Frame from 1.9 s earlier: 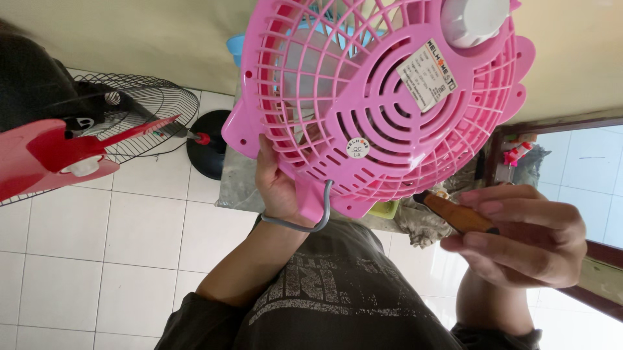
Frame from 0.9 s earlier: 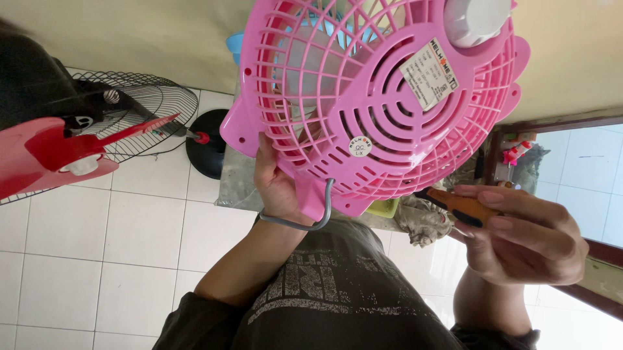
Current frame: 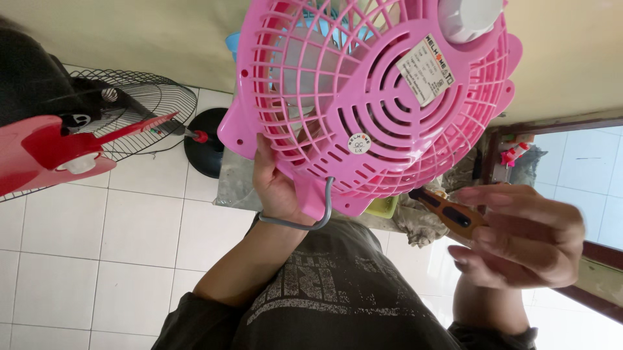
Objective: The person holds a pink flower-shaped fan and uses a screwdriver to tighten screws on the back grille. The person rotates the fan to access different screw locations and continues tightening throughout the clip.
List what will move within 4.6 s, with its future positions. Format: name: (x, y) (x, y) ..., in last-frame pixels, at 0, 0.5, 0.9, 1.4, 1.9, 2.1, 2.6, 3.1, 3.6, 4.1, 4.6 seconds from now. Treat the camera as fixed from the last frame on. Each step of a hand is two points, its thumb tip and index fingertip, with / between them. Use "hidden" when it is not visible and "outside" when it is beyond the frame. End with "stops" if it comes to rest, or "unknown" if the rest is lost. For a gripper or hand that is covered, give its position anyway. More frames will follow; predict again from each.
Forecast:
pink flower-shaped fan: (370, 86) (372, 88) (371, 89) (374, 92) (371, 96) (369, 94) (371, 92) (372, 92) (373, 92) (356, 96) (345, 127)
orange and black screwdriver: (448, 212) (445, 220) (440, 225) (442, 226) (450, 221) (450, 219) (461, 222) (446, 217) (454, 221) (464, 220) (472, 221)
left hand: (257, 138)/(288, 111) (254, 136)/(287, 112) (252, 137)/(286, 114) (256, 136)/(289, 113) (252, 137)/(288, 112) (251, 135)/(288, 111) (252, 136)/(288, 112) (254, 137)/(288, 113) (254, 134)/(289, 108) (258, 132)/(287, 109) (278, 150)/(301, 137)
right hand: (454, 244)/(483, 233) (454, 257)/(474, 244) (438, 263)/(457, 261) (449, 253)/(480, 246) (461, 244)/(495, 240) (463, 247)/(497, 244) (479, 251)/(521, 250) (458, 242)/(490, 241) (469, 251)/(505, 246) (489, 252)/(530, 251) (500, 244)/(531, 240)

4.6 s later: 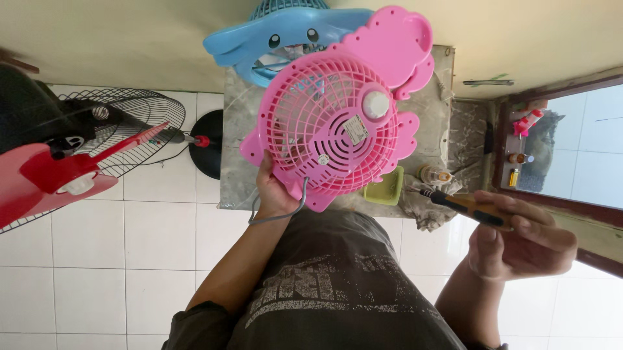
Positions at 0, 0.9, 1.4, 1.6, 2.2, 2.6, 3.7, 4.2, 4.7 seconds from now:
pink flower-shaped fan: (333, 119) (312, 140) (308, 142) (309, 143) (314, 144) (314, 144) (314, 144) (314, 144) (323, 149)
orange and black screwdriver: (463, 206) (450, 187) (426, 187) (421, 188) (420, 188) (429, 185) (430, 186) (363, 186) (358, 178)
left hand: (265, 151)/(288, 135) (258, 154)/(276, 145) (257, 158)/(271, 149) (259, 164)/(271, 156) (345, 211)/(351, 201) (391, 191)/(393, 174) (376, 199)/(381, 182) (265, 159)/(246, 143) (272, 173)/(272, 153)
right hand: (494, 228)/(527, 221) (472, 192)/(488, 186) (447, 191)/(458, 187) (441, 192)/(452, 187) (437, 192)/(448, 187) (448, 192)/(460, 187) (453, 191)/(462, 184) (382, 180)/(377, 171) (380, 176)/(374, 168)

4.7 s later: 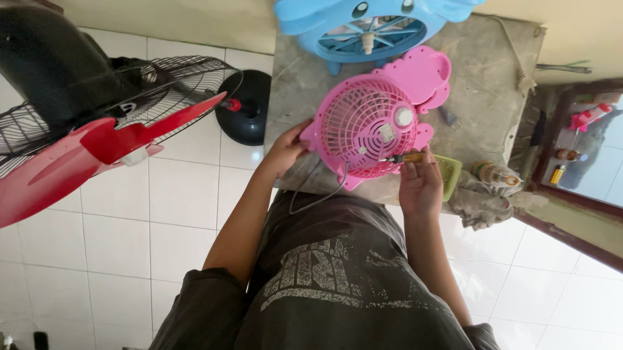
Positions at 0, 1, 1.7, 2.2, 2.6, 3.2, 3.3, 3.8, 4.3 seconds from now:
pink flower-shaped fan: (370, 122) (380, 124) (358, 139) (346, 139) (339, 135) (320, 141) (316, 139) (309, 134) (320, 139)
orange and black screwdriver: (405, 158) (417, 154) (396, 165) (420, 166) (407, 174) (383, 159) (382, 147) (369, 103) (403, 135)
left hand: (309, 142)/(311, 121) (333, 109)/(338, 104) (305, 143)/(311, 135) (299, 132)/(294, 121) (331, 128)/(305, 102) (299, 153)/(278, 139) (295, 153)/(276, 145) (294, 165)/(290, 174) (361, 124)/(377, 89)
right hand: (431, 159)/(425, 149) (439, 161)/(434, 157) (416, 165)/(413, 159) (422, 158)/(414, 154) (397, 167)/(389, 165) (377, 153)/(368, 139) (377, 139)/(366, 126) (359, 92)/(343, 91) (408, 111)/(400, 98)

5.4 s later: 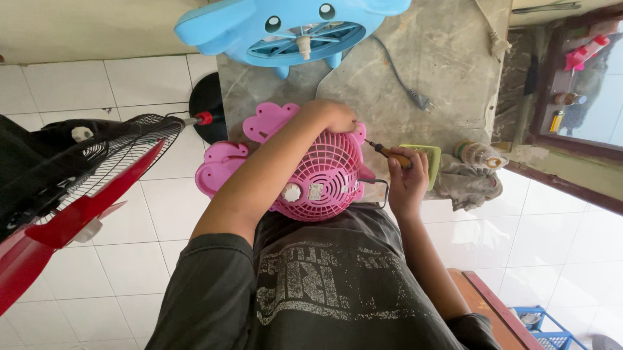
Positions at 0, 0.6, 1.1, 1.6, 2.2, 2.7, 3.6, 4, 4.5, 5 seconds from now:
orange and black screwdriver: (389, 154) (378, 150) (373, 149) (369, 149) (368, 146) (365, 144) (375, 151) stops
left hand: (357, 130)/(351, 129) (354, 129)/(347, 126) (351, 130)/(345, 130) (344, 135)/(351, 127) (342, 133)/(348, 125) (341, 132)/(348, 125) (342, 131)/(346, 126) (341, 132)/(345, 127) (338, 137)/(345, 131) (341, 132)/(348, 127)
right hand: (391, 158)/(393, 152) (371, 155)/(378, 146) (367, 156)/(372, 145) (363, 155)/(368, 144) (366, 152)/(367, 141) (369, 150)/(365, 145) (377, 156)/(378, 148) (371, 153)/(373, 144) (374, 150)/(377, 141) (375, 160)/(373, 147)

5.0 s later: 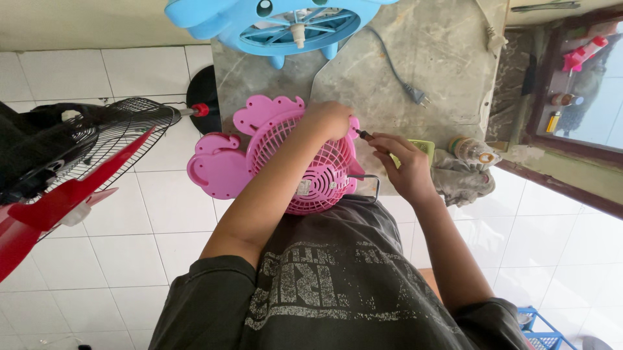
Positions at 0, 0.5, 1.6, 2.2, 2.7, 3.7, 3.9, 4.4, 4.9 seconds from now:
orange and black screwdriver: (372, 140) (365, 141) (370, 150) (373, 153) (368, 149) (359, 144) (371, 141) (363, 138) (359, 136)
right hand: (375, 152)/(373, 139) (370, 147)/(364, 139) (369, 159)/(365, 150) (372, 161)/(369, 153) (366, 158)/(365, 148) (360, 155)/(357, 149) (376, 148)/(370, 138) (358, 138)/(368, 130) (361, 142)/(363, 133)

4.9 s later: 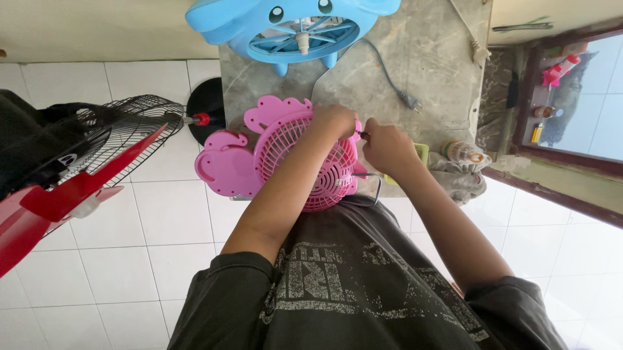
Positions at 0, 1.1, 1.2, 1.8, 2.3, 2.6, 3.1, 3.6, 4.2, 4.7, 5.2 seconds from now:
orange and black screwdriver: (365, 136) hidden hidden (376, 144) (378, 153) (375, 146) (374, 144) (368, 132) (367, 132) (364, 132) (362, 131)
right hand: (367, 142)/(369, 133) (366, 140)/(364, 135) (367, 142)/(361, 136) (376, 150)/(370, 137) (378, 155)/(371, 137) (371, 154)/(368, 135) (370, 148)/(371, 134) (369, 136)/(365, 127) (366, 135)/(366, 129) stops

